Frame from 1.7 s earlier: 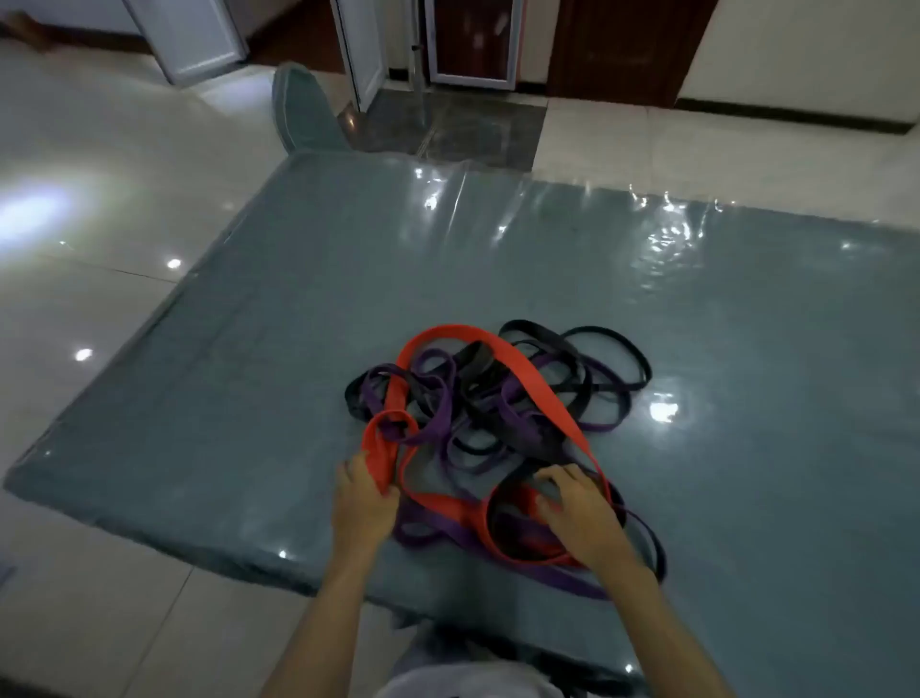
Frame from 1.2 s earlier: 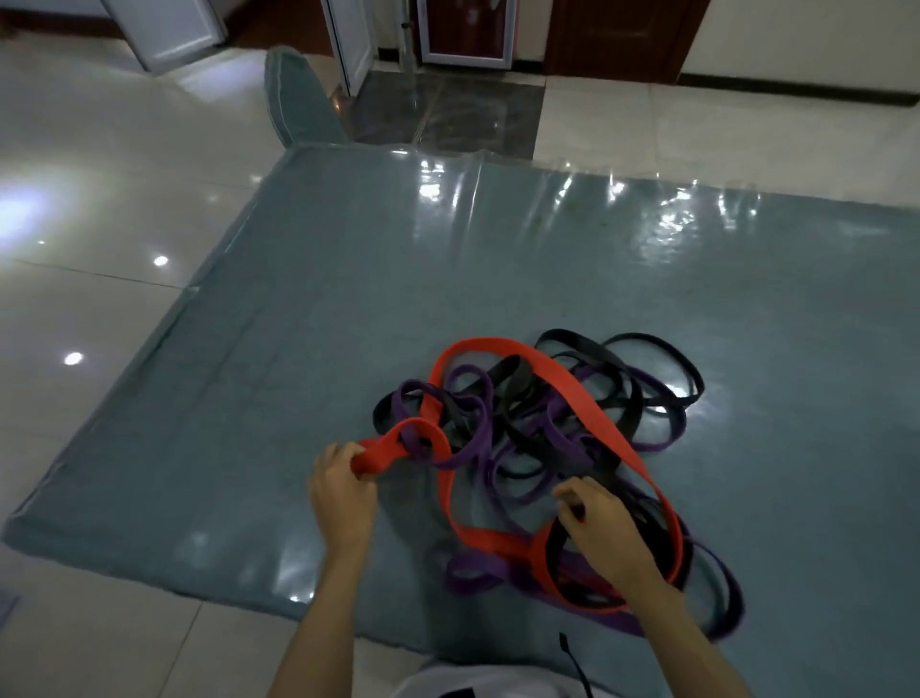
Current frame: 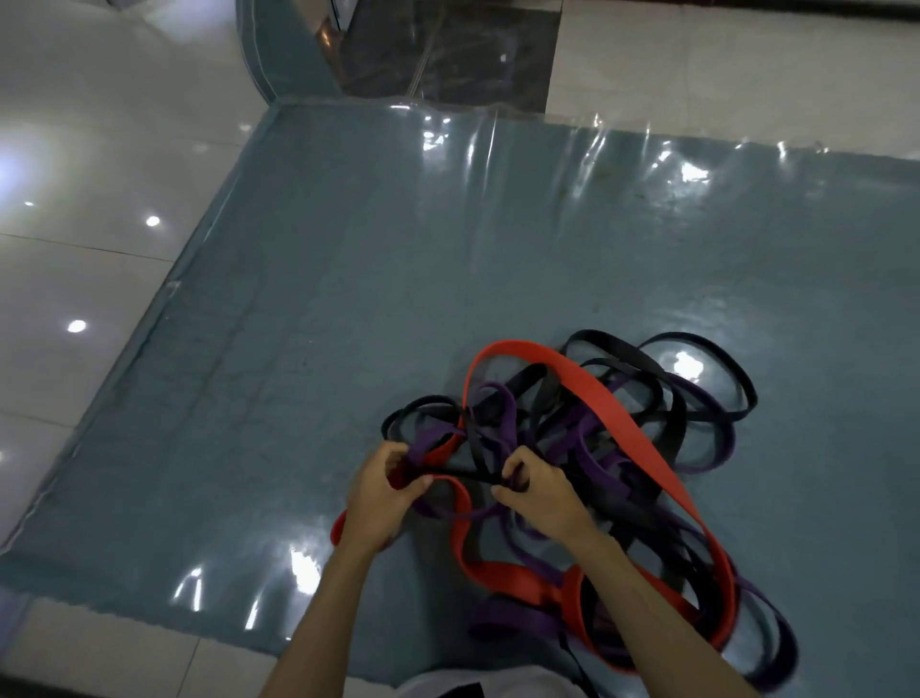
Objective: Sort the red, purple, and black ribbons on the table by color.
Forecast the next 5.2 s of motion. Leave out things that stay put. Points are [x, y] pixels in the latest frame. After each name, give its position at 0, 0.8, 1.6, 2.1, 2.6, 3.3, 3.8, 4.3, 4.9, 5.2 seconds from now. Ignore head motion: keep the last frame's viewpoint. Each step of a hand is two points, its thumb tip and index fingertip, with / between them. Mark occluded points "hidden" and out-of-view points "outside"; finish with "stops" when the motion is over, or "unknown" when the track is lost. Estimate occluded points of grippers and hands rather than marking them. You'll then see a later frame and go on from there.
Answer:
red ribbon: [539, 489] [556, 497] [532, 502] [531, 485] [533, 484] [549, 499] [518, 502] [525, 518] [520, 512] [511, 505]
purple ribbon: [539, 489] [548, 500] [534, 491] [537, 497] [538, 500] [539, 490] [539, 490] [526, 499] [496, 505] [484, 489]
black ribbon: [604, 432] [613, 454] [613, 454] [608, 418] [602, 419] [612, 469] stops
left hand: [431, 483]/[416, 464] [382, 541]/[395, 499] [358, 478]/[330, 422] [365, 484]/[341, 394] [379, 454]/[323, 378] [360, 489]/[346, 397] [407, 507]/[411, 472] [466, 544]/[454, 528] [283, 492]/[282, 478] [238, 504]/[249, 505]
right hand: [494, 491]/[511, 482] [534, 551]/[534, 542] [524, 488]/[523, 469] [449, 434]/[445, 369] [471, 435]/[448, 406] [519, 487]/[527, 433] [587, 563]/[588, 530] [613, 607]/[611, 579] [599, 583]/[582, 550] [548, 585]/[559, 550]

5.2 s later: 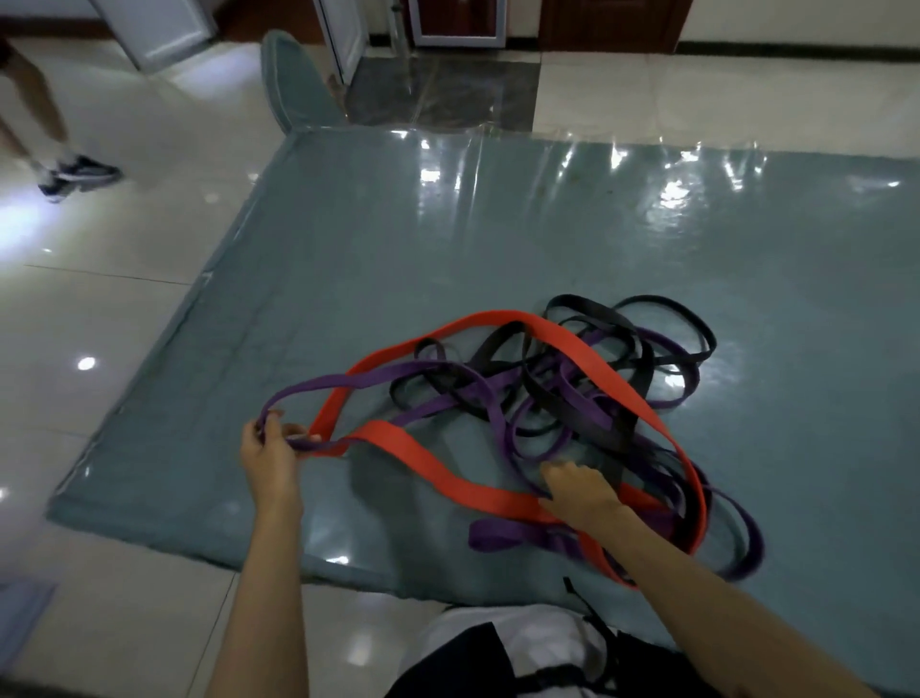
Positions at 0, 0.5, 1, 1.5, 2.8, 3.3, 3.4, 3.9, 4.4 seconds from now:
red ribbon: [506, 439] [508, 428] [487, 420] [497, 424] [514, 429] [521, 422] stops
purple ribbon: [482, 425] [495, 415] [488, 416] [498, 417] [514, 443] [516, 449] [515, 450] [501, 449] [501, 449]
left hand: [272, 420]/[282, 417] [346, 440]/[318, 435] [533, 387]/[527, 369] [448, 359]/[457, 352] [433, 419]/[444, 414] [464, 442]/[476, 438] [456, 447]/[469, 445] [434, 430]/[438, 429] [426, 438]/[428, 437]
right hand: [540, 500]/[549, 475] [560, 385]/[565, 387] [503, 362]/[505, 348] [581, 480]/[579, 447] [630, 414]/[653, 425] [690, 355]/[697, 385] [714, 353]/[714, 384] [595, 463]/[593, 461] [598, 461]/[604, 442]

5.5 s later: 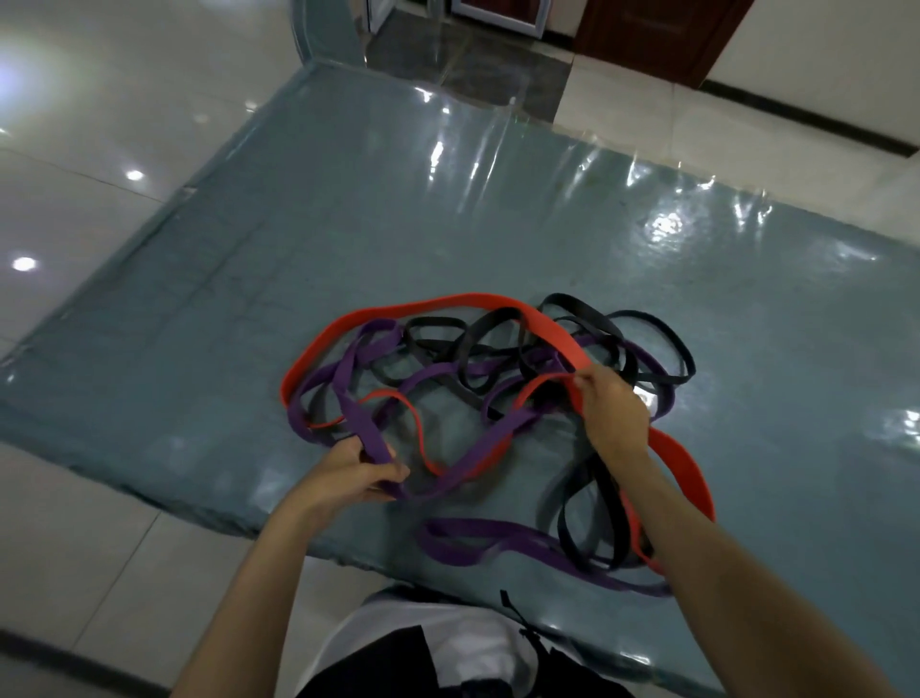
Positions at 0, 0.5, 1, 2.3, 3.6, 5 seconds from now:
red ribbon: [503, 403] [519, 398] [531, 396] [542, 390] [526, 399] [571, 388]
purple ribbon: [453, 453] [454, 449] [438, 442] [448, 470] [476, 430] [476, 430]
left hand: [404, 476]/[394, 463] [378, 470]/[366, 477] [338, 423]/[299, 391] [361, 474]/[388, 460] [376, 362]/[373, 360] [469, 310]/[468, 287]
right hand: [582, 378]/[581, 382] [617, 397]/[617, 381] [464, 445]/[449, 404] [485, 366]/[481, 364] [639, 462]/[674, 438] [686, 399]/[684, 409]

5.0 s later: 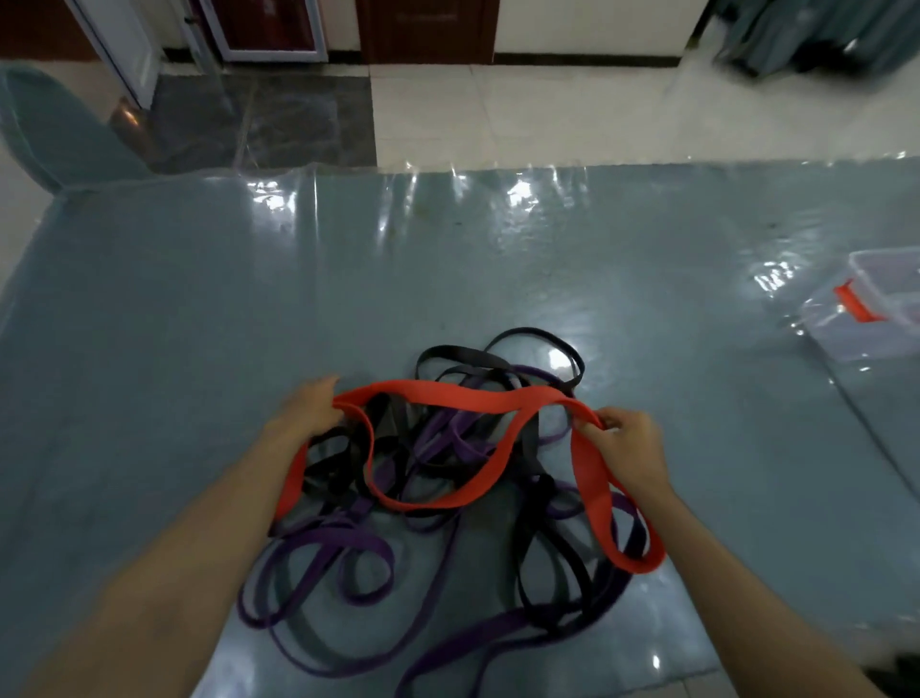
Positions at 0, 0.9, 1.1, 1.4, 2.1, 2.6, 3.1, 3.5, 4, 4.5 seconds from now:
red ribbon: [482, 439] [603, 406] [702, 421] [800, 462] [756, 444] [728, 447] stops
purple ribbon: [395, 540] [395, 540] [395, 540] [395, 540] [395, 540] [422, 529] [420, 530] [445, 539] [440, 511] [367, 517]
left hand: [345, 416]/[335, 389] [615, 377]/[597, 377] [723, 423]/[726, 381] [720, 437]/[737, 418] [568, 572]/[566, 554] [367, 605]/[333, 584] [290, 597]/[268, 579] [388, 588]/[374, 551] [416, 542]/[360, 512] [280, 511]/[284, 503]
right hand: [580, 422]/[582, 433] [628, 371]/[612, 383] [722, 388]/[704, 388] [827, 395]/[825, 402] [697, 420]/[702, 409] [567, 508]/[554, 505] [512, 531]/[501, 531] [471, 542]/[456, 535] [474, 523]/[463, 514] [473, 471]/[462, 441]

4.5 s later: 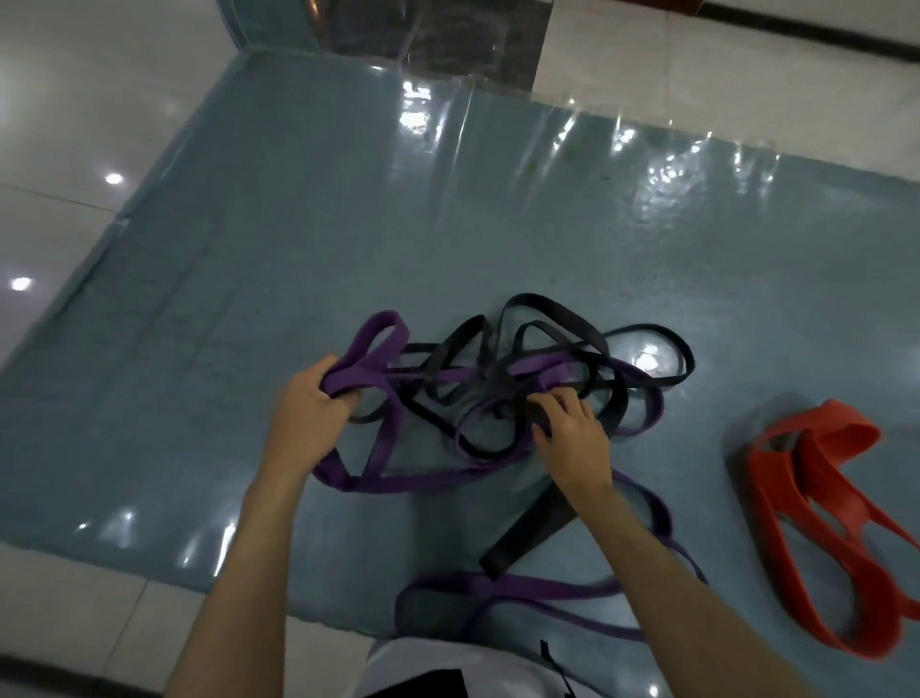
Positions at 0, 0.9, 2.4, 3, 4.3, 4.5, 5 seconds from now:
purple ribbon: [424, 432] [417, 402] [434, 386] [475, 386] [427, 394] [426, 392] [419, 381]
black ribbon: [546, 389] [556, 378] [522, 466] [522, 466] [543, 394] [544, 392] [537, 389]
left hand: [355, 392]/[361, 385] [380, 335]/[384, 332] [331, 348]/[318, 334] [473, 341]/[479, 330] [357, 282]/[348, 254] [344, 280]/[329, 253] [311, 288]/[292, 266]
right hand: [539, 429]/[538, 397] [494, 358]/[503, 312] [545, 282]/[526, 289] [481, 308]/[479, 254] [605, 403]/[596, 405] [620, 410]/[602, 397] [599, 423]/[613, 419]

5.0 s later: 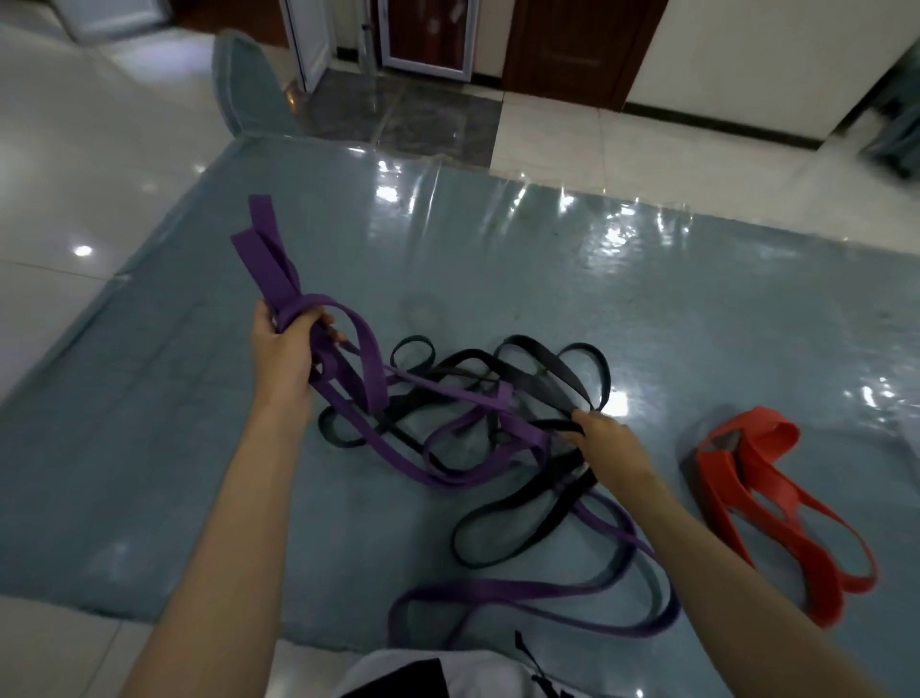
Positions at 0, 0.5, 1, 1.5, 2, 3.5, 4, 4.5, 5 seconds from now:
purple ribbon: [402, 410] [402, 427] [409, 394] [411, 385] [412, 400] [498, 460] [499, 467] [483, 478] [471, 465]
black ribbon: [510, 417] [509, 418] [522, 415] [508, 412] [516, 419] [516, 419] [516, 419] [516, 416] [530, 421]
left hand: [317, 312]/[303, 293] [320, 327]/[307, 303] [330, 295]/[317, 273] [353, 295]/[341, 273] [345, 310]/[335, 288] [469, 373]/[471, 376] [527, 425]/[516, 415] [502, 422]/[489, 411] [485, 417]/[481, 414]
right hand: [565, 430]/[577, 428] [590, 426]/[593, 434] [605, 399]/[602, 400] [542, 378]/[552, 362] [524, 441]/[522, 433] [599, 403]/[603, 405] [578, 440]/[552, 419] [544, 483]/[569, 498] [588, 457]/[588, 457]

